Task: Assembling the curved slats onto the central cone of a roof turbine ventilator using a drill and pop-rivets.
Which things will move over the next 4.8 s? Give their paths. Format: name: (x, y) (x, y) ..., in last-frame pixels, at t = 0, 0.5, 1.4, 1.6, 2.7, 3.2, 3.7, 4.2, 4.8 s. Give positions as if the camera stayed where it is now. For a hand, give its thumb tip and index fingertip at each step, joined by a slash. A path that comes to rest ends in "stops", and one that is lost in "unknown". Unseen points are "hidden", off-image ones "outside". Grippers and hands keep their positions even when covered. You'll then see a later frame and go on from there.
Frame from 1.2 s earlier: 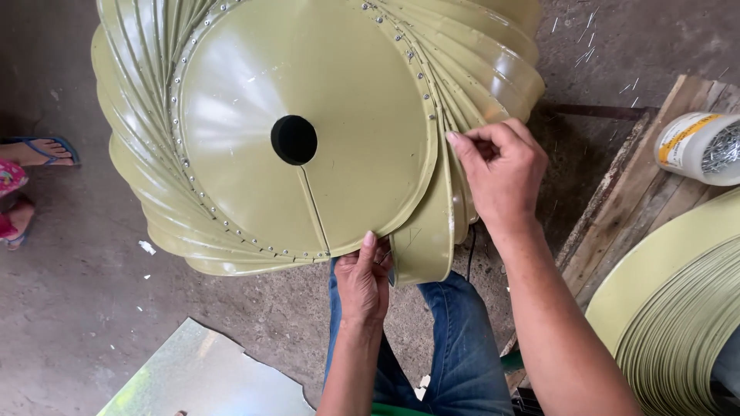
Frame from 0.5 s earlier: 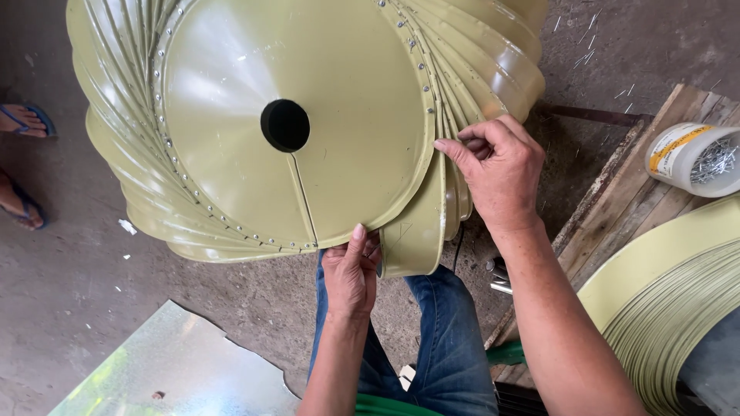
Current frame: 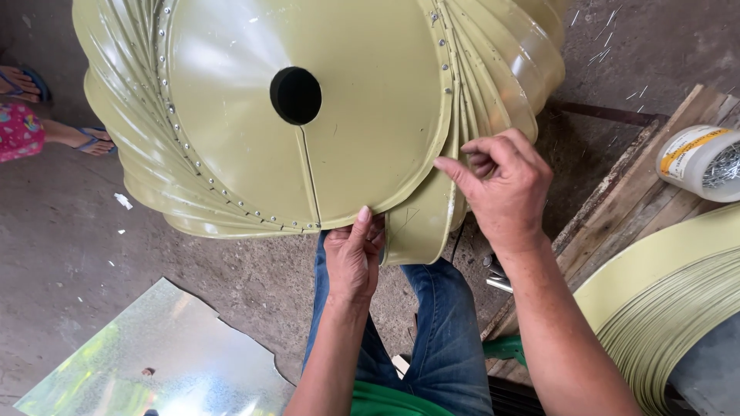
green electric drill: (505, 349) (505, 349) (505, 349) (505, 349) hidden hidden (440, 396) (575, 230) outside
curved olive-green metal slat: (421, 220) (416, 227) (415, 221) (416, 223) (372, 231) (367, 246) (367, 246) (432, 194) (434, 219)
left hand: (364, 212)/(363, 207) (367, 211)/(369, 201) (354, 213)/(366, 211) (354, 213)/(366, 210) (331, 208)/(347, 204) (419, 306)/(408, 308) (482, 281)/(489, 302) (487, 235)/(482, 205) (483, 179)/(515, 150)
right hand: (438, 160)/(466, 149) (424, 186)/(451, 176) (419, 209)/(467, 165) (421, 209)/(469, 167) unknown

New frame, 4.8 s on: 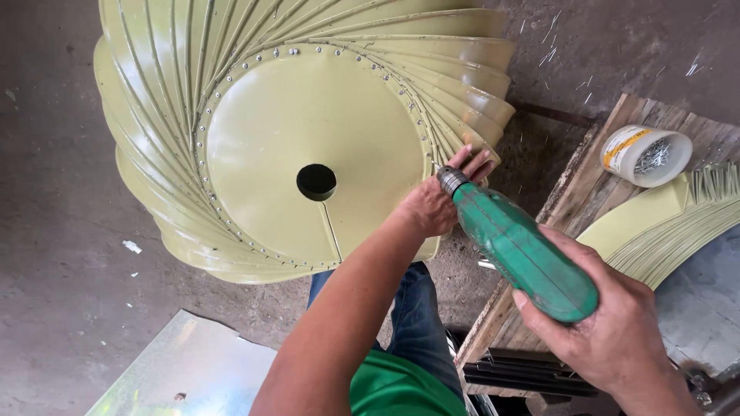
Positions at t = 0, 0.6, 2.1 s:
green electric drill: (518, 246) (515, 234) (485, 215)
right hand: (522, 294)/(550, 227) (519, 280)/(543, 211) (495, 269)/(517, 191)

